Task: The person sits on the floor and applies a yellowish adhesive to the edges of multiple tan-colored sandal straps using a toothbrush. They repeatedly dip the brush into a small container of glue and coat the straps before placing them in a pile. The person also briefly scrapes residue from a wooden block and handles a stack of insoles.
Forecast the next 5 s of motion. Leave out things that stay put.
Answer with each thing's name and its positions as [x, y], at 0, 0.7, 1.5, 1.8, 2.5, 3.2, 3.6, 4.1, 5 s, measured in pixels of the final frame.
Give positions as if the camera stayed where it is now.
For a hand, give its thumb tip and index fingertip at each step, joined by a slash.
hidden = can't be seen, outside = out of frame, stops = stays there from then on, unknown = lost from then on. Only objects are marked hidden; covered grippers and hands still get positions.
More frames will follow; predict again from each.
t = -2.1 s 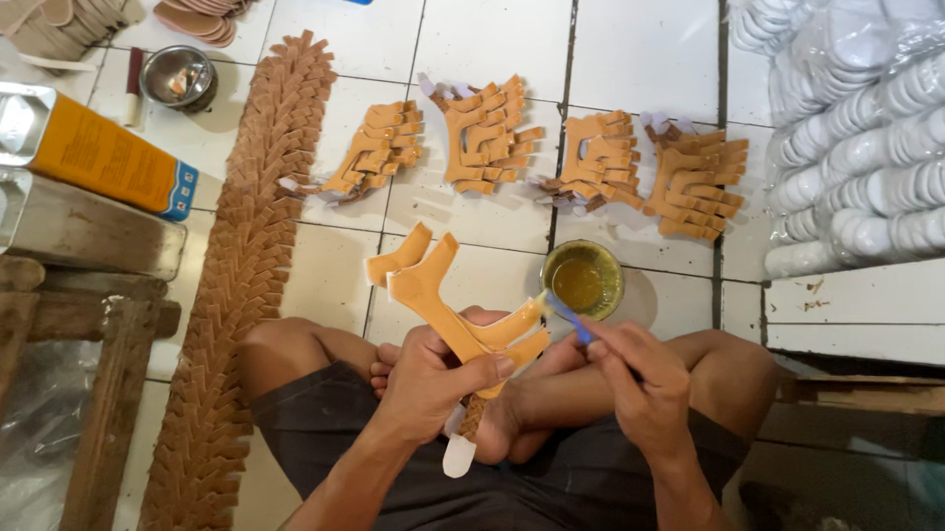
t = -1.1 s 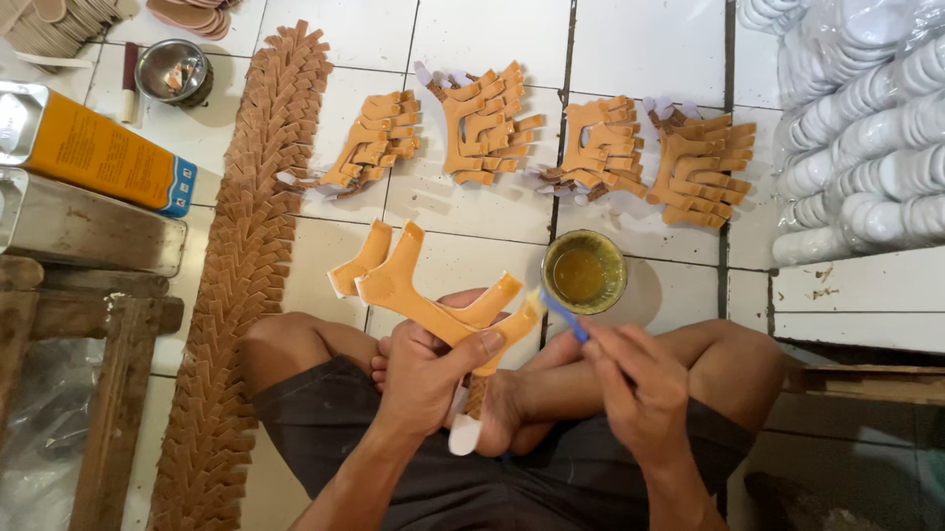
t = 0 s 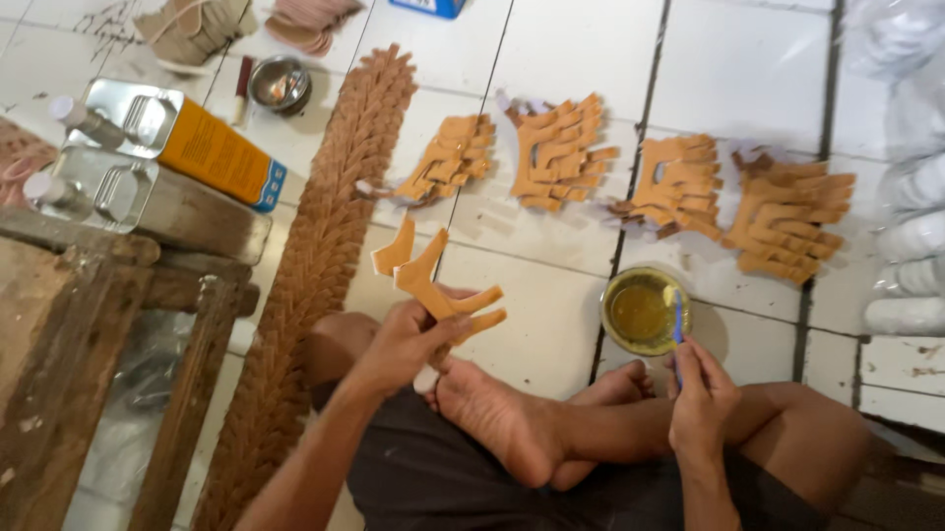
blue toothbrush: [678, 324] [675, 326] [673, 338] [669, 343] [669, 342] [672, 338] [710, 322] [726, 294] [547, 293]
round glue bowl: [645, 310] [645, 310] [645, 310] [645, 310] [645, 310] [645, 310] [645, 310] [645, 310] [460, 335]
pair of tan sandal straps: [433, 292] [406, 202] [421, 144] [423, 151] [433, 160] [449, 162] [449, 160] [449, 160] hidden
left hand: [468, 318]/[479, 300] [401, 224]/[410, 213] [408, 139]/[422, 133] [410, 150]/[420, 147] [422, 174]/[415, 162] [446, 167]/[443, 159] [436, 154]/[422, 154] [590, 281]/[577, 270] [404, 354]/[416, 354]
right hand: [685, 349]/[680, 336] [680, 345]/[674, 333] [678, 358]/[675, 350] [675, 365]/[672, 359] [674, 364]/[670, 357] [679, 362]/[676, 355] [714, 342]/[711, 339] [710, 300]/[707, 289] [537, 302]/[518, 302]

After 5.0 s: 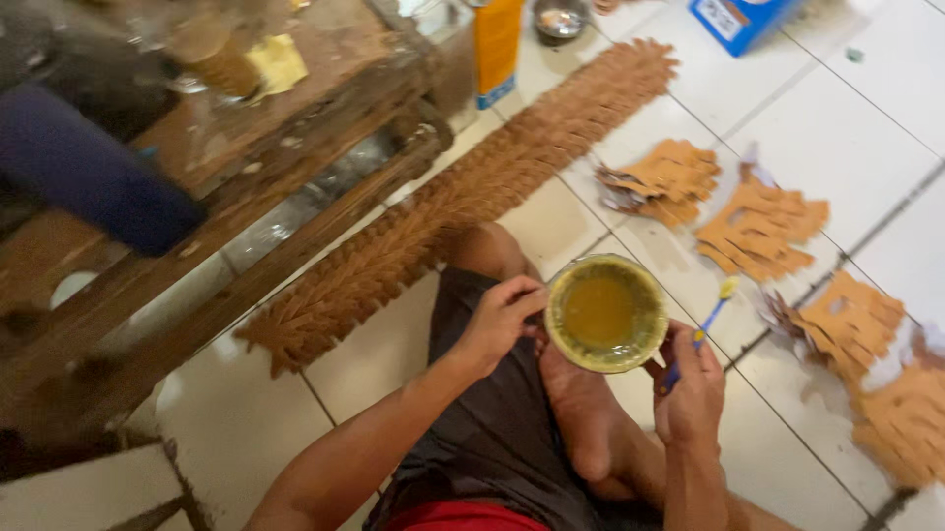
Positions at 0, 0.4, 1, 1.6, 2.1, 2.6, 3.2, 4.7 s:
blue toothbrush: [701, 332] [604, 272] [372, 305] [267, 358] [333, 344] [469, 301] [494, 305] [322, 463]
round glue bowl: [605, 313] [386, 314] [223, 494] stops
left hand: [542, 295]/[548, 302] [338, 338]/[353, 337] [364, 434]/[348, 405] [363, 437]/[341, 414] [345, 415]/[325, 397] [299, 427]/[260, 399] [351, 372]/[354, 369] outside/[225, 527]
right hand: [688, 333]/[663, 322] [586, 288]/[571, 276] [387, 325]/[380, 305] [284, 359]/[269, 350] [368, 353]/[361, 333] [466, 308]/[471, 287] [506, 301]/[498, 311] [324, 452]/[320, 472]

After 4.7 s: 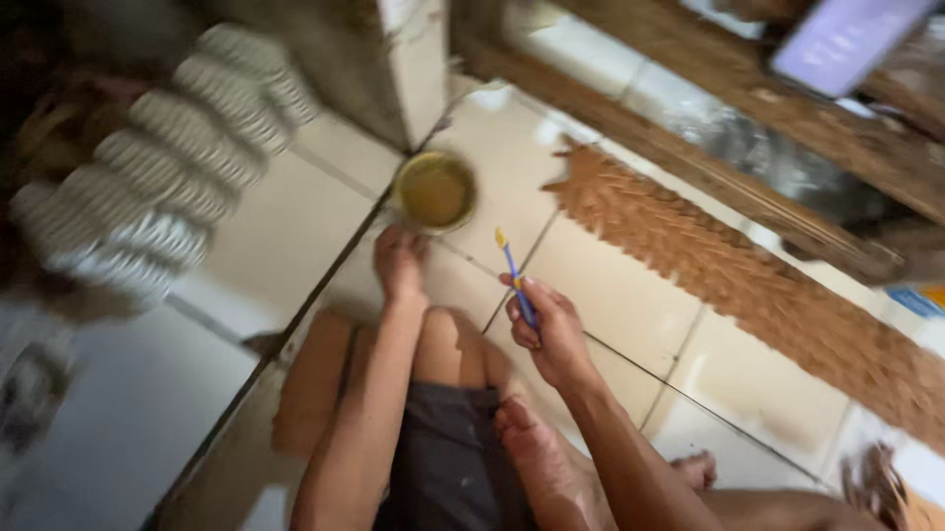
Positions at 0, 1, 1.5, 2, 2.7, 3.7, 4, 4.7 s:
blue toothbrush: [515, 280] outside outside outside outside outside outside outside
left hand: [407, 215]/[404, 205] outside outside outside outside outside outside outside
right hand: [530, 280]/[502, 280] outside outside outside outside outside outside outside

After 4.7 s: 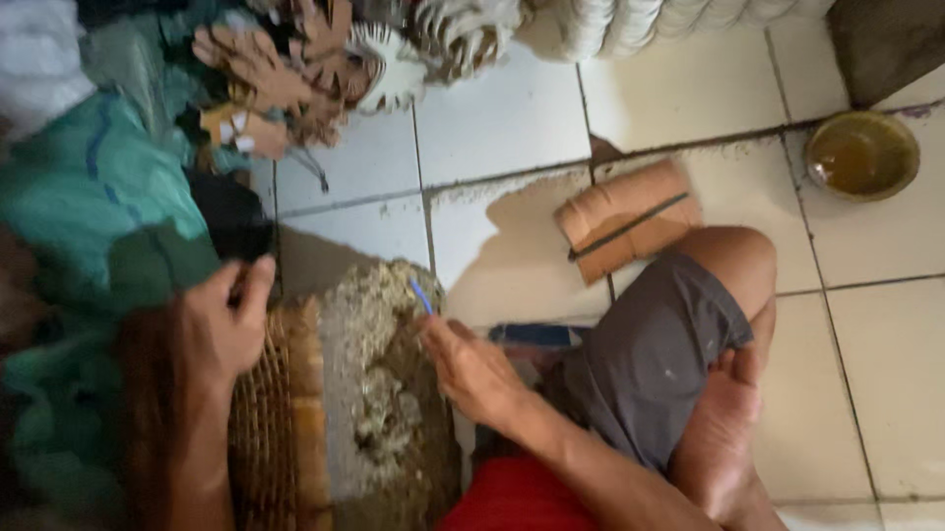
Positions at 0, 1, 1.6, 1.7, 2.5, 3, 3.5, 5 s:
blue toothbrush: [425, 301] [410, 288] [413, 281] [426, 284] [423, 287] [400, 343] [406, 289] [410, 361]
left hand: [264, 259]/[248, 283] [265, 263]/[256, 280] [273, 263]/[261, 280] [265, 261]/[252, 279] [265, 261]/[257, 273] [268, 260]/[259, 266] [257, 261]/[248, 268] [262, 254]/[254, 279]
right hand: [443, 338]/[433, 318] [438, 321]/[423, 293] [429, 314]/[423, 291] [429, 325]/[423, 312] [454, 355]/[447, 364] [419, 366]/[412, 354] [420, 330]/[410, 317] [439, 376]/[433, 383]

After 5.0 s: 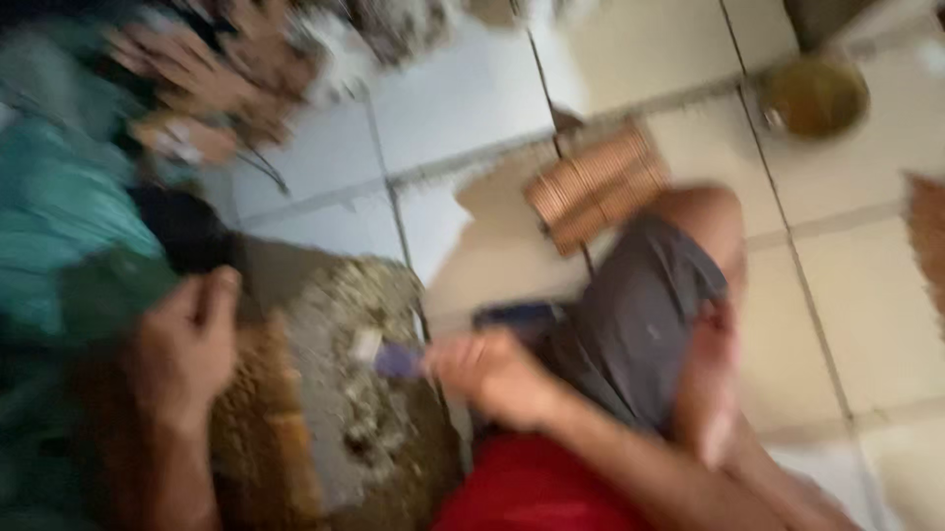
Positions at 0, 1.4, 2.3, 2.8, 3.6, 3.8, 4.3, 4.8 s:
blue toothbrush: [402, 360] [786, 292] [909, 444] [810, 146] [815, 114] [808, 123] [811, 131] [810, 142]
left hand: [230, 273]/[226, 299] [525, 202]/[506, 186] [795, 221]/[787, 215] [781, 202]/[771, 202] stops
right hand: [433, 371]/[428, 378] [776, 322]/[766, 306] [902, 445]/[900, 439] [807, 155]/[803, 150] [822, 124]/[817, 131] [830, 124]/[817, 136] [825, 148]/[814, 153] [806, 177]/[796, 166]

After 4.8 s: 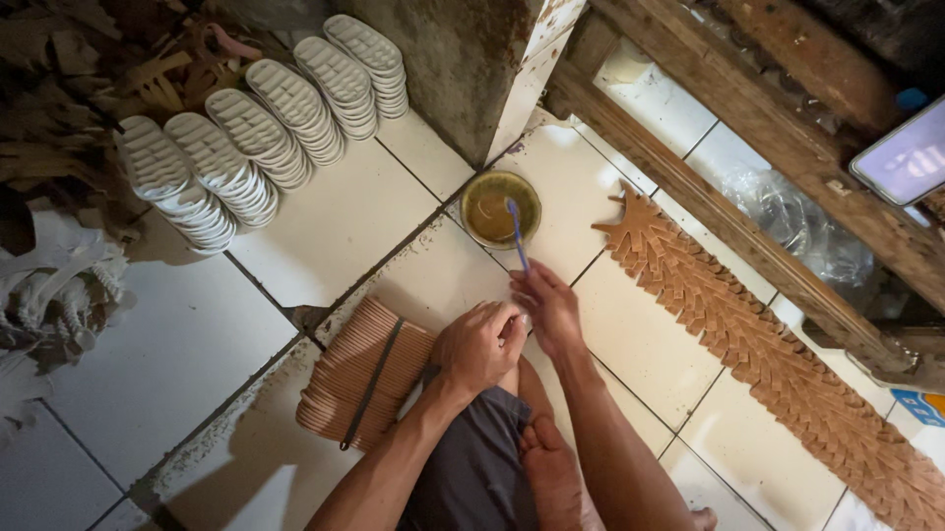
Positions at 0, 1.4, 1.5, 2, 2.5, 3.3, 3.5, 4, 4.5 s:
blue toothbrush: [518, 240] [460, 251] stops
banded stack of tan insoles: [366, 375] [366, 375] [366, 375] [352, 370] [432, 299] [720, 447] [704, 443] [712, 456] [711, 443]
left hand: [523, 319]/[516, 321] [505, 311]/[500, 309] [476, 302]/[473, 294] [385, 339]/[377, 308] [365, 323]/[371, 315] [601, 376]/[610, 370] [625, 388]/[622, 373] [672, 479]/[660, 385] [667, 488]/[663, 390]
right hand: [532, 267]/[523, 255] [508, 316]/[503, 311] [536, 346]/[532, 336] [617, 443]/[607, 431] [605, 437]/[592, 419] [705, 509]/[791, 500] [662, 484]/[733, 459] [691, 477]/[711, 455] [683, 462]/[691, 459]

